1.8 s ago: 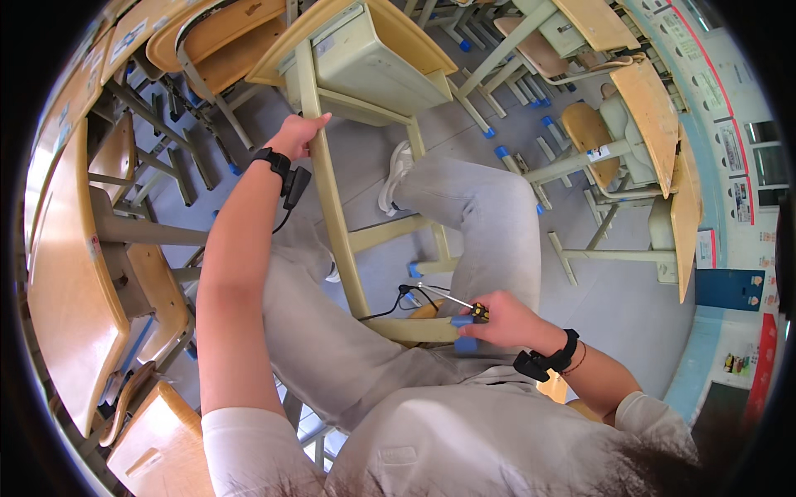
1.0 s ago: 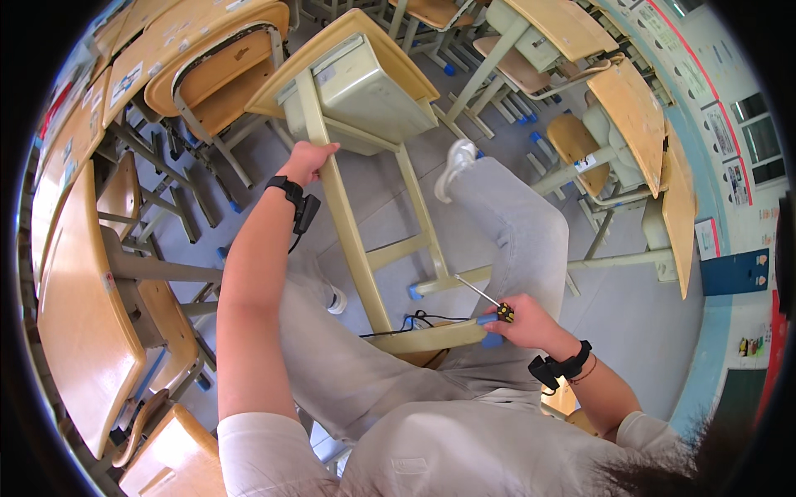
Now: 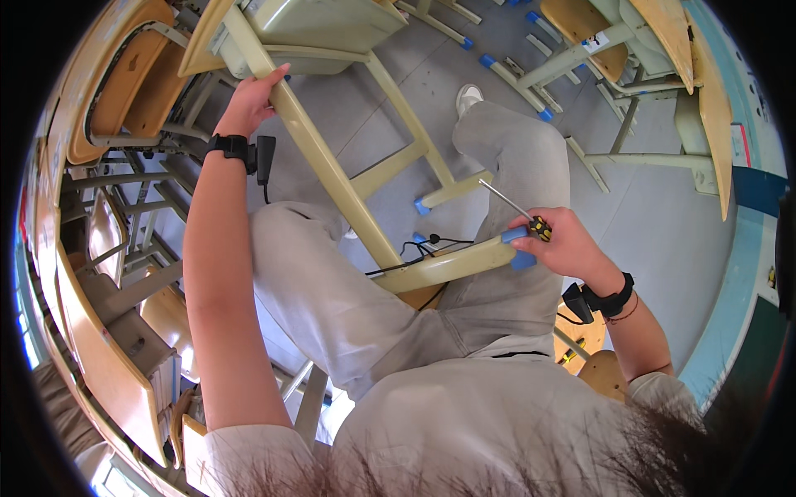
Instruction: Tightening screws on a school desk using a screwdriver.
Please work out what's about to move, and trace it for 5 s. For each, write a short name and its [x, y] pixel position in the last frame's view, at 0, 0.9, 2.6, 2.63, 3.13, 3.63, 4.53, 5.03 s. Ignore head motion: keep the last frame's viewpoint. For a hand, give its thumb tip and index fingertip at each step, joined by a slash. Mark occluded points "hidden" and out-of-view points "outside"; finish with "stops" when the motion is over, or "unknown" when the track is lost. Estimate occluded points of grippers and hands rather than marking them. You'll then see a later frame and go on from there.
school desk with wooden top and beige metal frame: [296, 118] [299, 115] [302, 109] [302, 107] [304, 102] [319, 95] [397, 67] [411, 63]
screwdriver with black and yellow handle: [529, 219] [532, 219] [523, 220] [524, 219] [538, 208] [552, 196] [580, 154] [587, 128]
left hand: [287, 60]/[282, 72] [287, 63]/[282, 73] [231, 246]/[236, 243] [232, 246]/[237, 243] [236, 253]/[240, 248] [238, 252]/[246, 236] [240, 255]/[248, 241] [245, 251]/[253, 241]
right hand: [524, 240]/[521, 227] [523, 237]/[522, 227] [515, 228]/[522, 221] [514, 228]/[523, 221] [524, 210]/[538, 214] [542, 192]/[551, 204] [565, 153]/[570, 177] [569, 127]/[573, 154]

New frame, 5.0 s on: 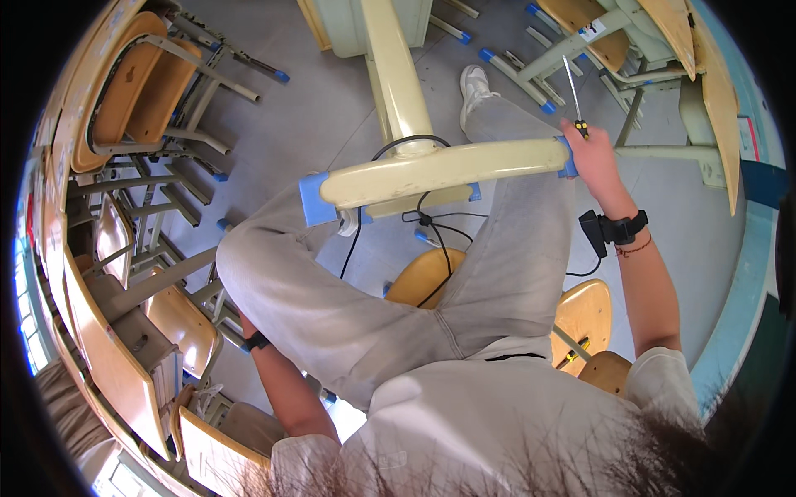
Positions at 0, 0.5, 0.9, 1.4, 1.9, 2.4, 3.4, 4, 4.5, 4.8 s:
school desk with wooden top and beige metal frame: [394, 62] [387, 64] [386, 67] [392, 74] [392, 71] [380, 81] [400, 73] stops
screwdriver with black and yellow handle: [578, 117] [549, 109] [537, 107] [534, 113] [543, 105] [514, 132] [542, 161] [434, 227] [453, 211] [459, 237]
left hand: [244, 252]/[252, 241] [229, 255]/[236, 253] [253, 254]/[261, 253] [265, 255]/[273, 255] [264, 239]/[270, 240] [237, 194]/[242, 197] [235, 152]/[235, 157] [241, 149]/[242, 152] stops
right hand: [559, 117]/[564, 145] [538, 113]/[542, 133] [530, 111]/[537, 129] [526, 115]/[536, 129] [535, 108]/[547, 121] [490, 129]/[498, 149] [515, 156]/[515, 172] [444, 239]/[420, 221] [448, 224]/[438, 211] [468, 231]/[460, 227]

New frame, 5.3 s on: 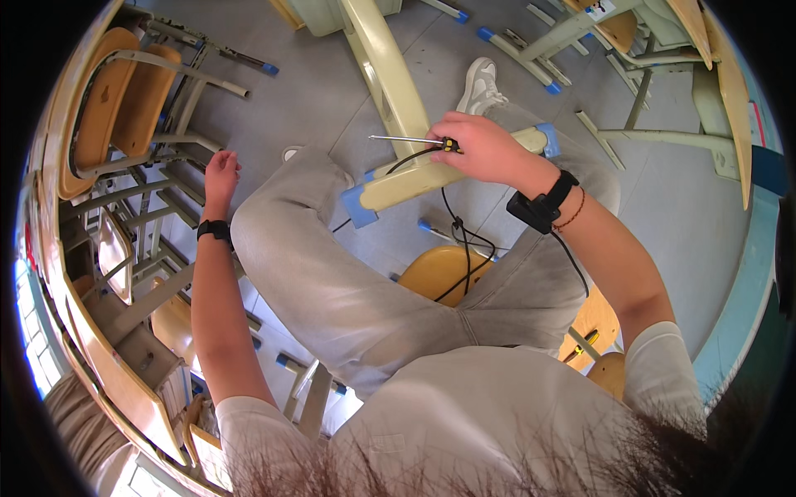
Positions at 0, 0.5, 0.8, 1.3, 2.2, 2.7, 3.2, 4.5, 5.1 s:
school desk with wooden top and beige metal frame: [386, 65] [386, 65] [386, 65] [386, 65] [386, 65] [386, 65] [386, 65] [349, 24] outside
screwdriver with black and yellow handle: [438, 143] [391, 154] [403, 201] [528, 136] [524, 211] [489, 219] [521, 173] [409, 105] [440, 99]
left hand: [234, 150]/[236, 153] [233, 156]/[235, 159] [231, 163]/[232, 165] [232, 163]/[234, 166] [237, 164]/[237, 167] [173, 192]/[176, 194] [180, 113]/[184, 112] [270, 38]/[273, 36] [268, 30]/[272, 29]
right hand: [436, 154]/[435, 144] [395, 164]/[396, 156] [411, 223]/[414, 210] [529, 148]/[537, 139] [516, 221]/[515, 210] [490, 227]/[482, 217] [515, 184]/[510, 172] [380, 140]/[412, 115] [445, 128]/[459, 102]

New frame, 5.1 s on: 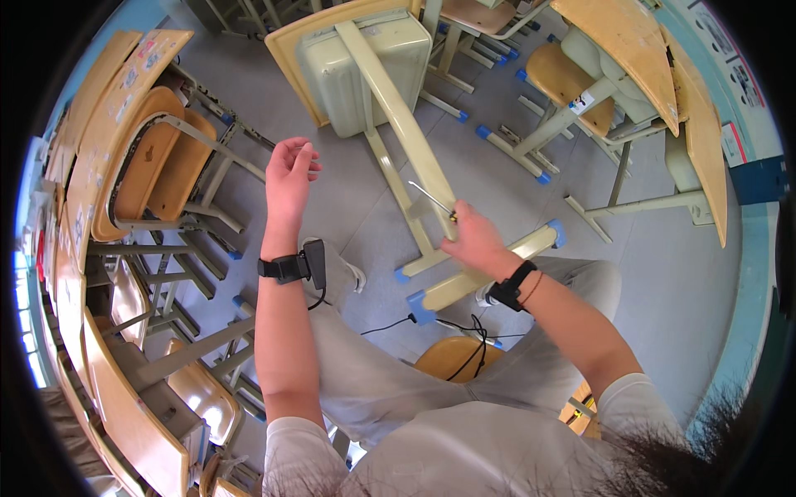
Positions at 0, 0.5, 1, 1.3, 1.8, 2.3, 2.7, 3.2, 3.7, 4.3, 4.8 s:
school desk with wooden top and beige metal frame: [396, 112] [432, 103] [469, 99] [477, 101] [484, 105] [474, 110] [472, 112] [487, 143] [505, 179] [503, 186] [507, 181]
screwdriver with black and yellow handle: [448, 211] [517, 211] [576, 186] [582, 182] [580, 177] [579, 203] [576, 227] [601, 231] [617, 235] [483, 249] [501, 260]
left hand: [311, 143]/[312, 141] [320, 141]/[319, 138] [331, 136]/[317, 129] [337, 131]/[323, 125] [326, 134]/[310, 129] [320, 115]/[299, 108] [314, 90]/[306, 88] [331, 159]/[322, 155] [366, 241]/[358, 233] [387, 249]/[384, 219] [388, 250]/[382, 200]
right hand: [452, 237]/[464, 213] [525, 230]/[529, 207] [580, 201]/[583, 183] [581, 199]/[586, 182] [577, 196]/[583, 179] [577, 226]/[584, 210] [577, 240]/[585, 224] [600, 247]/[606, 230] [616, 241]/[621, 226] [489, 260]/[500, 250] [503, 278]/[508, 269]

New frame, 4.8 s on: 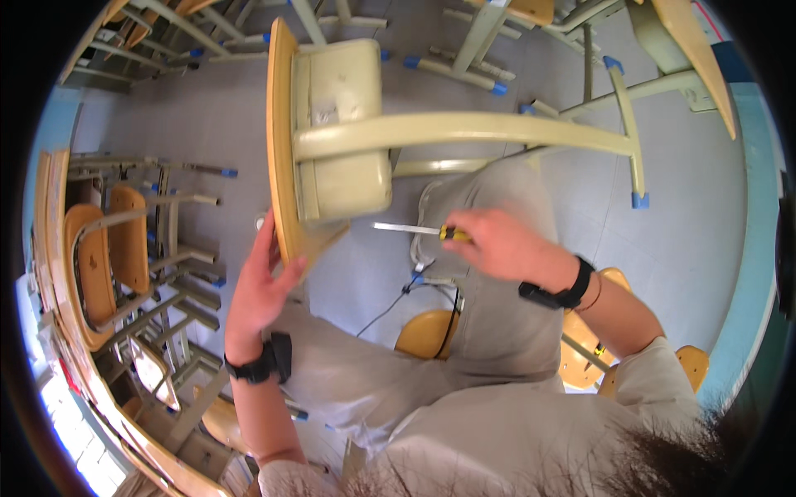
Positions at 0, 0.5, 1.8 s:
school desk with wooden top and beige metal frame: [420, 128] [425, 153] [405, 145]
screwdriver with black and yellow handle: [439, 231] [426, 240] [339, 262]
left hand: [301, 270]/[278, 218] [295, 285]/[267, 224] [280, 267]/[277, 222]
right hand: [447, 252]/[452, 239] [444, 262]/[446, 255] [391, 236]/[389, 228]

